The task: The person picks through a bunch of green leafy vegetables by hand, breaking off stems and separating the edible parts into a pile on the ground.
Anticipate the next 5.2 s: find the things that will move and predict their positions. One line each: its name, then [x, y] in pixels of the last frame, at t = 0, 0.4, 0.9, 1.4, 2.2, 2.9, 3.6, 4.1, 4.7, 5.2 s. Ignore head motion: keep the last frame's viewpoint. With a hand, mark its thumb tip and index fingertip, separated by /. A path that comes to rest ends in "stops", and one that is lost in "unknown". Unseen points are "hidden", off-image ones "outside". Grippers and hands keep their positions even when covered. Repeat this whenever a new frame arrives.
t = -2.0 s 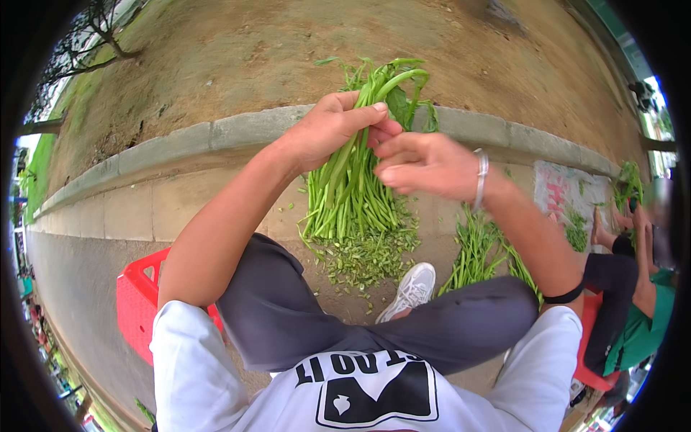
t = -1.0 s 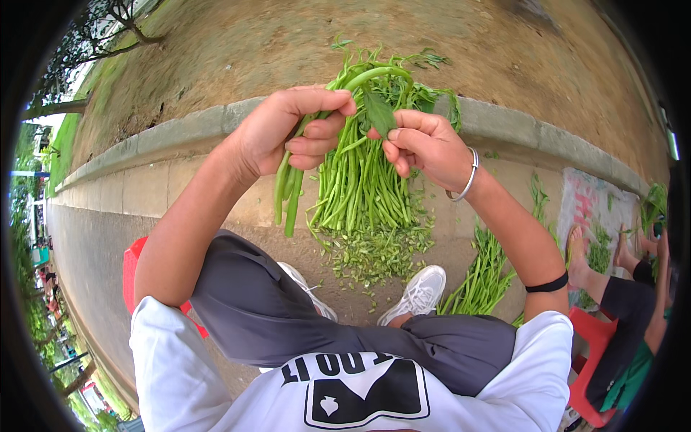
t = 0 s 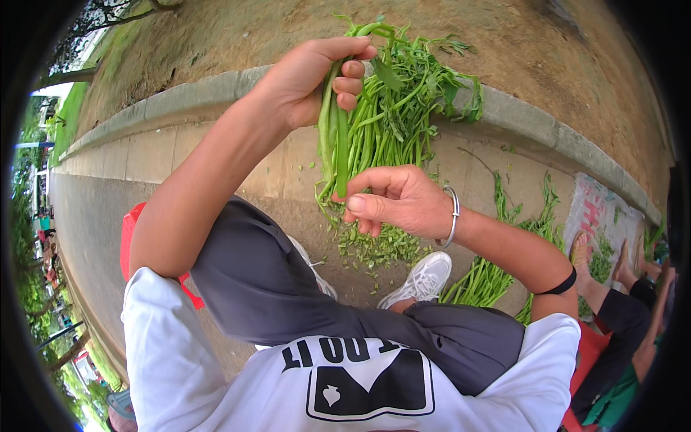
small bunch of water spinach stalks: [343, 65] [358, 68] [352, 65] [340, 53] [350, 52] outside outside outside outside outside
left hand: [366, 39]/[374, 54] [382, 47]/[384, 63] [371, 43]/[377, 53] [355, 32]/[369, 42] [357, 36]/[378, 57] outside/[296, 23] outside/[204, 2] outside outside outside
right hand: [352, 201]/[342, 205] [366, 170]/[356, 182] [384, 155]/[370, 159] [375, 227]/[373, 229] [399, 160]/[390, 158] [443, 100]/[437, 95] [442, 102]/[423, 89] [430, 112]/[411, 97] [442, 110]/[433, 109] [439, 107]/[432, 105]

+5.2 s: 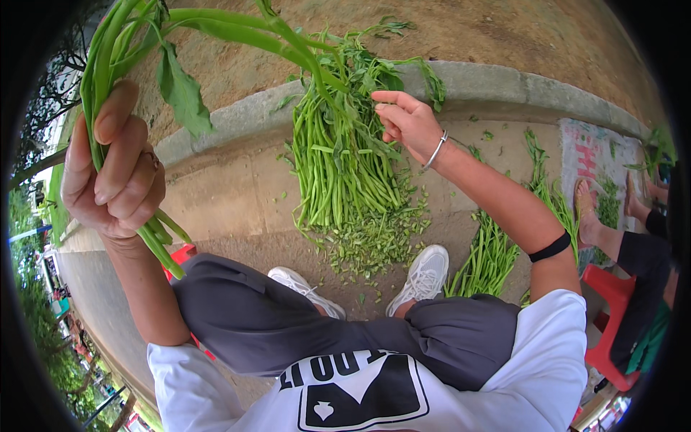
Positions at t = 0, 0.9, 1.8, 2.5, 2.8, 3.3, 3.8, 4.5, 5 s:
small bunch of water spinach stalks: [103, 70] [113, 71] [112, 64] [112, 63] [121, 59] [127, 74] [130, 88] [135, 91] [133, 95]
left hand: [79, 127]/[101, 134] [90, 114]/[111, 123] [91, 93]/[108, 90] [94, 93]/[116, 82] [101, 85]/[123, 78] [114, 76]/[134, 73] [119, 76]/[134, 70] [123, 70]/[143, 69] [123, 70]/[142, 71]
right hand: [379, 106]/[372, 105] [366, 130]/[354, 129] [384, 137]/[372, 141] [386, 137]/[379, 139] [393, 134]/[382, 135] [360, 155]/[348, 151] [359, 155]/[336, 160] [357, 161]/[346, 161] [372, 160]/[364, 166]

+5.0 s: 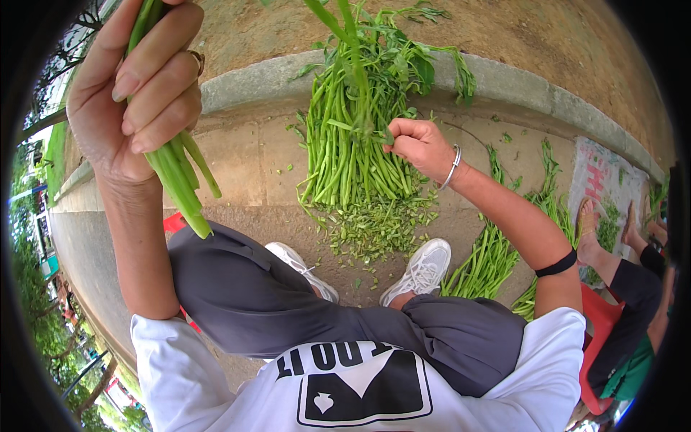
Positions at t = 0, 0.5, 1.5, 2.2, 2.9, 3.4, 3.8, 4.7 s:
small bunch of water spinach stalks: [146, 27] [143, 31] [300, 66] [288, 71] [292, 61] [291, 67] [341, 51] [410, 53]
left hand: outside outside [314, 27]/[332, 43] [302, 34]/[314, 47] [317, 36]/[327, 51] [312, 32]/[326, 42] [374, 47]/[373, 69] [369, 25]/[391, 32]
right hand: [396, 144]/[387, 149] [386, 144]/[376, 131] [332, 172]/[329, 176] [359, 147]/[352, 157] [369, 125]/[358, 128] [372, 229]/[358, 219] [332, 117]/[321, 113] [413, 14]/[386, 50]

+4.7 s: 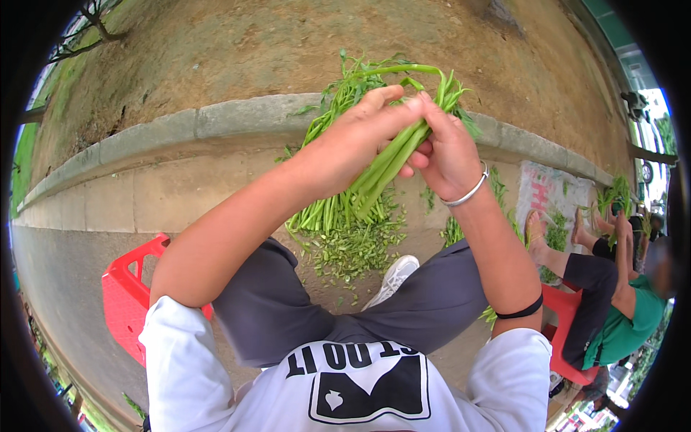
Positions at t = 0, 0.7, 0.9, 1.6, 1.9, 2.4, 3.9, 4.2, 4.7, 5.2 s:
small bunch of water spinach stalks: [423, 121] [452, 107] [447, 107] [445, 114] [452, 114] [455, 118] [451, 122] [454, 124] [478, 121] [480, 125]
left hand: [414, 108]/[406, 100] [414, 108]/[412, 103] [425, 115]/[422, 116] [402, 141]/[406, 136] [406, 126]/[404, 125] [399, 95]/[396, 96] [422, 132]/[423, 132] [384, 74]/[391, 76] [415, 182]/[407, 179] [421, 208]/[418, 204]
right hand: [428, 96]/[407, 116] [461, 81]/[457, 102] [451, 84]/[450, 110] [446, 89]/[446, 119] [454, 87]/[454, 116] [456, 91]/[461, 124] [449, 95]/[457, 126] [448, 97]/[454, 129] [479, 84]/[488, 104] [476, 83]/[488, 103]

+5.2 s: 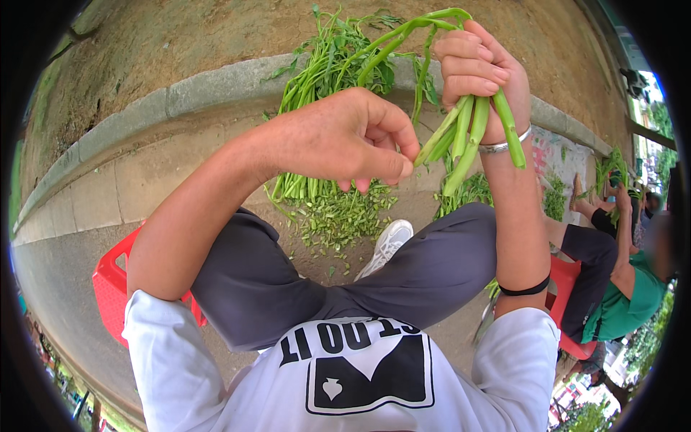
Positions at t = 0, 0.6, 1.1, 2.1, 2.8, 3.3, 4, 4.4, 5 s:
small bunch of water spinach stalks: [477, 73] [484, 69] [504, 74] [470, 68] [465, 66] [490, 67] [520, 69] [527, 70] [507, 68]
left hand: [408, 171]/[405, 166] [398, 119]/[394, 126] [399, 144]/[391, 150] [418, 147]/[408, 144] [395, 125]/[393, 126] [417, 131]/[417, 139] [418, 111]/[416, 116] [433, 200]/[422, 193] [432, 113]/[420, 117]
right hand: [470, 26]/[486, 47] [483, 25]/[497, 49] [511, 31]/[523, 54] [472, 25]/[468, 42] [465, 22]/[462, 39] [495, 17]/[505, 45] [552, 38]/[554, 61] [557, 40]/[558, 64] [536, 31]/[532, 55]

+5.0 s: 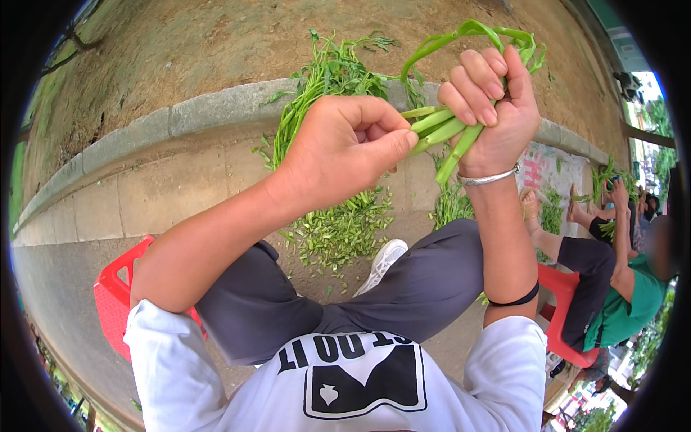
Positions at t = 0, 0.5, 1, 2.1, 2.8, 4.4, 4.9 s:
small bunch of water spinach stalks: [486, 91] [476, 91] [495, 86] [470, 91] hidden [486, 91] [500, 101]
left hand: [414, 139]/[404, 143] [405, 149]/[397, 159] [380, 181]/[374, 184] [398, 157]/[392, 156] [396, 128]/[395, 134] [402, 133]/[416, 158] [404, 158]/[420, 181]
right hand: [515, 50]/[510, 75] [498, 47]/[496, 74] [519, 50]/[520, 71] [492, 47]/[494, 73] unknown

